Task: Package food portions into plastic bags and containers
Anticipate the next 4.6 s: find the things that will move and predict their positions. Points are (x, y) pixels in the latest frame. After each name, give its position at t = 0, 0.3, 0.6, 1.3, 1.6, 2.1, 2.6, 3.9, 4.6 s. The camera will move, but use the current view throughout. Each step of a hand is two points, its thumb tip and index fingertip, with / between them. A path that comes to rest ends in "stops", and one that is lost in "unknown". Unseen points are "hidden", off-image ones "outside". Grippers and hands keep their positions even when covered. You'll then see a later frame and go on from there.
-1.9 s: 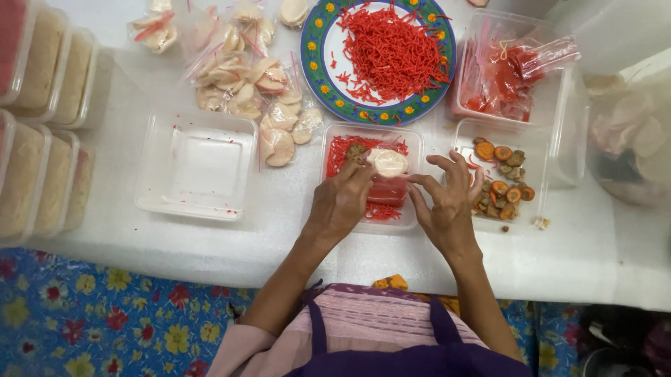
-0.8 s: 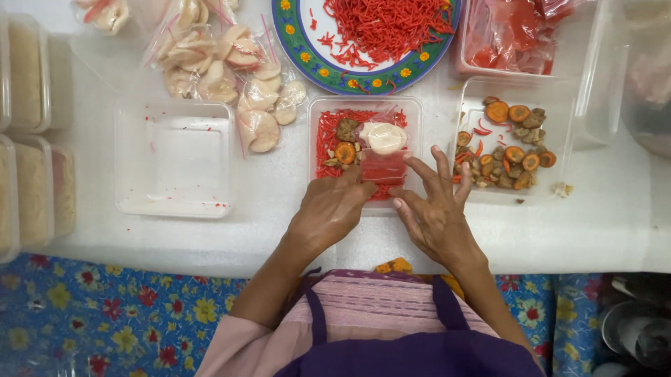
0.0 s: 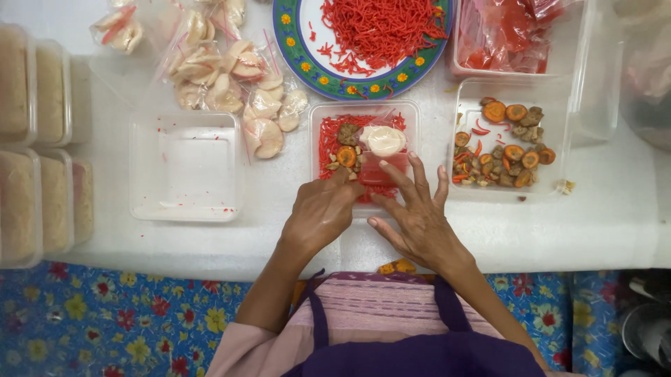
left hand: (345, 194)/(358, 200) (340, 194)/(359, 200) (333, 197)/(344, 201) (358, 196)/(372, 197) (338, 193)/(352, 193) (333, 198)/(341, 201) (322, 195)/(334, 196) (320, 170)/(337, 153) (330, 147)/(336, 136)
right hand: (368, 219)/(375, 200) (361, 228)/(372, 196) (360, 228)/(376, 195) (380, 221)/(388, 197) (397, 196)/(388, 192) (382, 197)/(376, 200) (378, 193)/(368, 194) (373, 194)/(372, 194) (377, 186)/(381, 183)

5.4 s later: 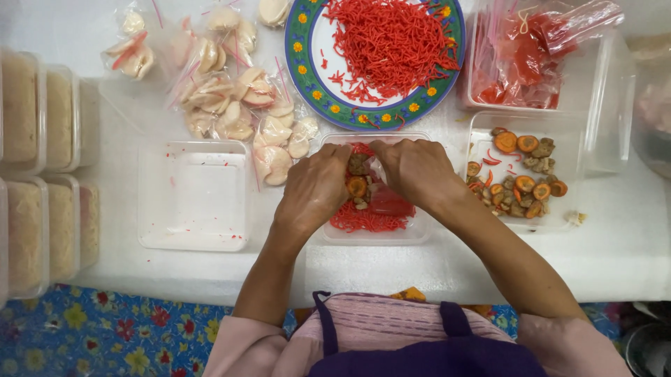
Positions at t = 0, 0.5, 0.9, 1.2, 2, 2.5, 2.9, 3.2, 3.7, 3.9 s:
clear plastic lid: (152, 94) (152, 94) (152, 94) (152, 94) (152, 94) (152, 95) (152, 77) (162, 117) (203, 173) (198, 157)
small zip bag of pale crackers: (131, 55) (131, 55) (131, 55) (131, 55) (131, 55) (131, 55) (129, 70) (150, 99) (225, 150) (218, 129)
left hand: (346, 178)/(347, 163) (347, 185)/(347, 163) (336, 192)/(343, 175) (334, 192)/(346, 174) (113, 171)/(103, 159) (127, 128)/(107, 115) (85, 143)/(75, 118) (78, 198)/(64, 159) (104, 244)/(87, 196) (107, 230)/(85, 187)
right hand: (389, 161)/(376, 153) (377, 165)/(370, 159) (383, 167)/(373, 160) (382, 174)/(368, 157) (362, 240)/(354, 226) (355, 242)/(351, 225) (273, 241)/(272, 236) (277, 220)/(284, 230) (280, 219)/(283, 223) (286, 220)/(284, 224)

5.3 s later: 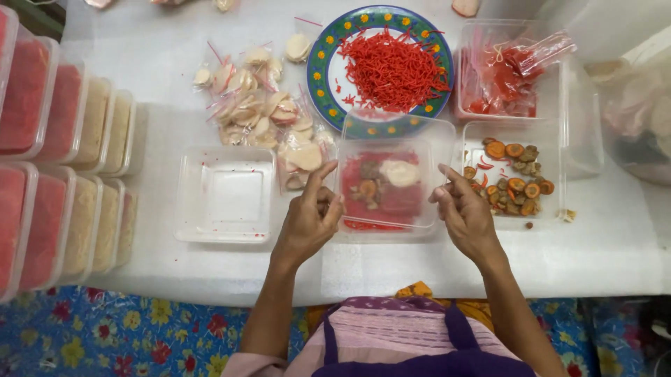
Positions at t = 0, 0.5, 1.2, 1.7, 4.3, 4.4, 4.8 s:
clear plastic container of red strips and toppings: (384, 191) (386, 189) (388, 191) (390, 187) hidden hidden outside
clear plastic lid: (394, 171) (388, 184) (387, 186) (390, 184) hidden hidden outside
left hand: (337, 198)/(334, 164) (348, 216)/(337, 185) (348, 218)/(342, 198) (352, 211)/(336, 174) unknown
right hand: (441, 191)/(441, 166) (434, 197)/(442, 173) (431, 206)/(435, 175) (434, 211)/(439, 181) (418, 233)/(413, 217) (418, 232)/(413, 216) (415, 229)/(411, 215)

